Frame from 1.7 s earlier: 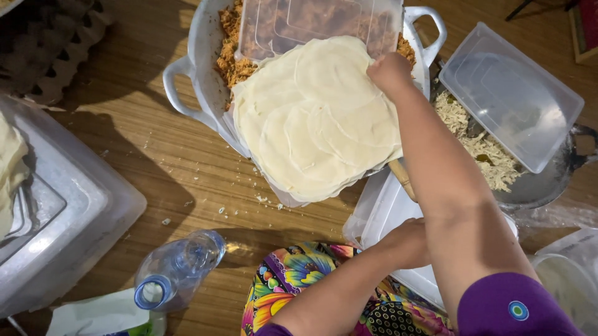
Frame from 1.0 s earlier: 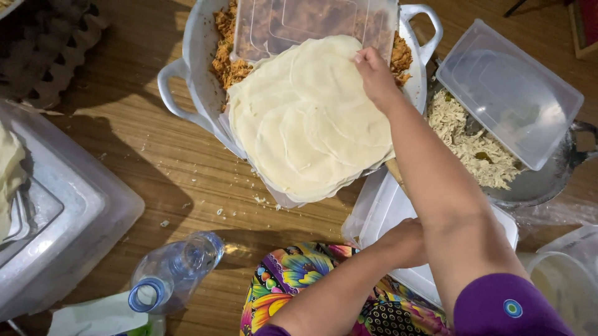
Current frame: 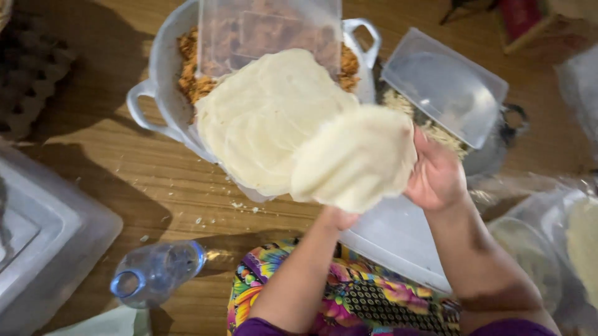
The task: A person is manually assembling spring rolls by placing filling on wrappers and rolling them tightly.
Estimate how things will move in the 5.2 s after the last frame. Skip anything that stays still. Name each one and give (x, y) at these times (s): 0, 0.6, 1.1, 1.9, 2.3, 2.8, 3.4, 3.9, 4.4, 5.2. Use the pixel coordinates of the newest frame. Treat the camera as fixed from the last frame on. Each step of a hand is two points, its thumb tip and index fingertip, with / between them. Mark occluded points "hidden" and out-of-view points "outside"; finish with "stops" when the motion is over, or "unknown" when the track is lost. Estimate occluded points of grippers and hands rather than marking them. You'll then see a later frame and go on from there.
thin round spring roll wrapper: (355, 157) (416, 280) (442, 286) (418, 218) (418, 231) (405, 228) stops
pinch of shredded chicken: hidden hidden hidden hidden hidden (434, 153) (408, 221) (402, 230) (403, 235) (404, 230)
left hand: (361, 172)/(383, 169) (461, 288)/(473, 284) (468, 299)/(465, 296) (437, 257)/(429, 258) (442, 234)/(438, 221) (409, 204)/(409, 197) (414, 224)/(414, 214) (417, 236)/(411, 232) (412, 237)/(404, 235) (404, 239)/(398, 235)
right hand: (418, 134)/(394, 125) (463, 310)/(462, 271) (528, 310)/(512, 307) (469, 261)/(467, 261) (482, 206)/(481, 205) (438, 157)/(439, 147) (426, 230)/(426, 220) (418, 240)/(421, 233) (423, 241)/(423, 236) (424, 239)/(426, 233)

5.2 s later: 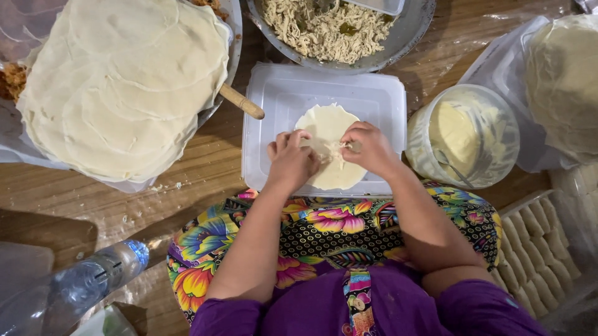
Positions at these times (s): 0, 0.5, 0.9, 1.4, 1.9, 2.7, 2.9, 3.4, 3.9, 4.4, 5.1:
metal spoon: (450, 166) (450, 166) (450, 166) (450, 166) (450, 166) (450, 166) (459, 164) (457, 171) (459, 168) (386, 153) (444, 136)
left hand: (320, 162)/(315, 160) (324, 163)/(324, 154) (318, 154)/(314, 151) (309, 134)/(306, 131) (320, 157)/(319, 141) (329, 155)/(319, 157) (329, 154)/(320, 154) (324, 143)/(316, 144) (323, 144)/(315, 146) (311, 146)/(306, 146) (316, 182)/(309, 171)
right hand: (342, 154)/(343, 147) (343, 159)/(334, 151) (343, 151)/(340, 147) (381, 48)/(390, 48) (351, 144)/(348, 140) (462, 156)/(469, 159) (472, 167)/(473, 170) (466, 177)/(467, 179) (465, 178)/(466, 174) (400, 169)/(401, 162) (455, 155)/(454, 148)

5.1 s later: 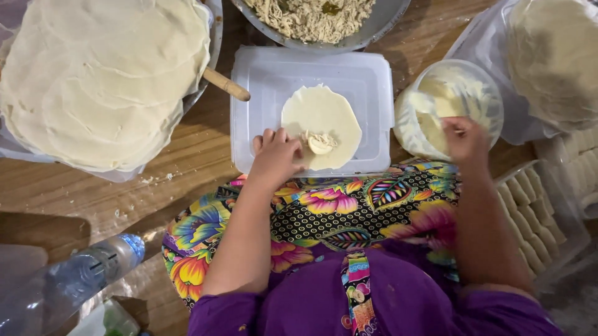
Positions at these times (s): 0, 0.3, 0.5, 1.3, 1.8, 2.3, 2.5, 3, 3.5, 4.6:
thin round spring roll wrapper: (320, 127) (320, 127) (320, 127) (317, 122) (318, 121) (327, 118) (326, 118) (316, 116) (319, 119) (322, 102)
metal spoon: (432, 112) (439, 137) (437, 147) stops
left hand: (304, 166)/(297, 155) (308, 161)/(301, 158) (309, 155)/(303, 155) (292, 134)/(290, 134) (286, 140)/(282, 143) (330, 158)/(328, 143) (337, 158)/(333, 135) (315, 149)/(310, 131) (313, 145)/(311, 132) (312, 114)/(315, 101)
right hand: (443, 131)/(442, 124) (456, 139)/(461, 146) (372, 150)/(379, 136) (309, 155)/(310, 136) (312, 153)/(308, 132) (358, 147)/(358, 143) (346, 142)/(346, 138) (328, 145)/(325, 139) (326, 147)/(326, 132) (333, 117)/(328, 101)

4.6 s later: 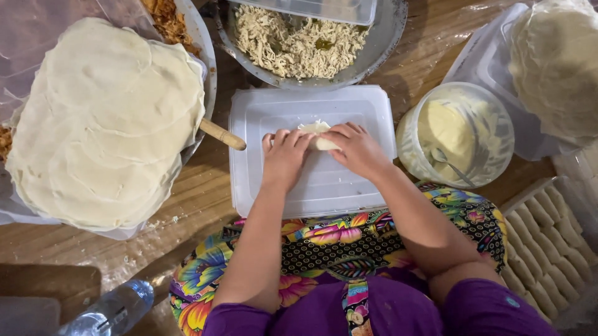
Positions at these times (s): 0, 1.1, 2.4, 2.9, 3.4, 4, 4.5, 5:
thin round spring roll wrapper: (320, 138) (327, 145) outside (570, 253) outside hidden hidden hidden
left hand: (311, 151)/(313, 138) (318, 142)/(326, 129) unknown
right hand: (333, 152)/(326, 137) (327, 140)/(326, 126) (593, 266)/outside (559, 264)/(567, 250) (568, 246)/(567, 230) (552, 245)/(558, 230) (556, 235)/(558, 224) unknown

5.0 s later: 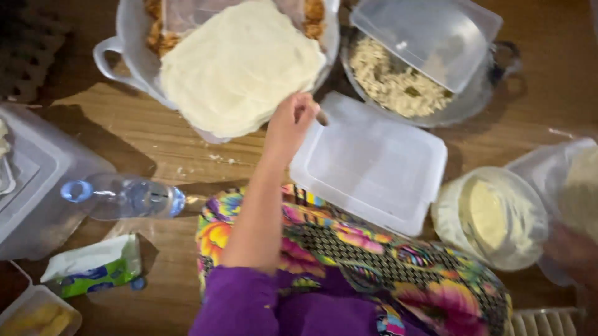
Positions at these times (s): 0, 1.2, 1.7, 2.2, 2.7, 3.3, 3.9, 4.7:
thin round spring roll wrapper: (266, 42) (266, 42) (259, 36) (248, 30) (283, 79) (415, 209) (433, 164) (411, 171)
left hand: (317, 113)/(314, 112) (234, 74)/(233, 69) (235, 73)/(234, 69) (239, 76)/(239, 72) (226, 82)/(235, 78) (394, 190)/(393, 196) (430, 178)/(428, 157) (388, 184)/(381, 184)

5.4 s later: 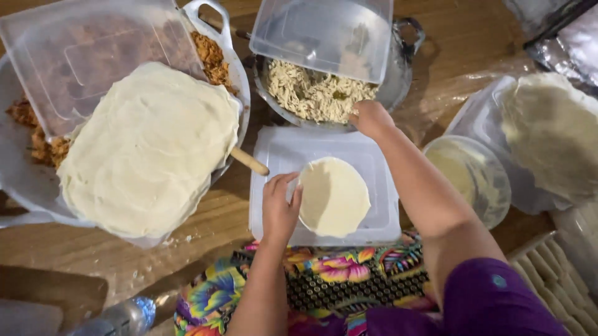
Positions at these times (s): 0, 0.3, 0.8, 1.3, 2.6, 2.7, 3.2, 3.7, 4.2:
pinch of shredded chicken: hidden hidden (341, 109) (345, 116) (326, 207) stops
left hand: (302, 188)/(299, 175) (292, 181)/(292, 172) (292, 184)/(291, 176) (289, 189)/(287, 184) (313, 213)/(309, 208) (312, 214)/(308, 208) (313, 217)/(315, 206) (316, 219)/(309, 203) (313, 209)/(310, 206)
right hand: (350, 117)/(358, 111) (332, 118)/(353, 104) (337, 115)/(341, 106) (340, 113)/(344, 108) (333, 209)/(330, 197) (335, 206)/(332, 195) (349, 118)/(347, 109) (337, 182)/(334, 174) (333, 208)/(330, 208)

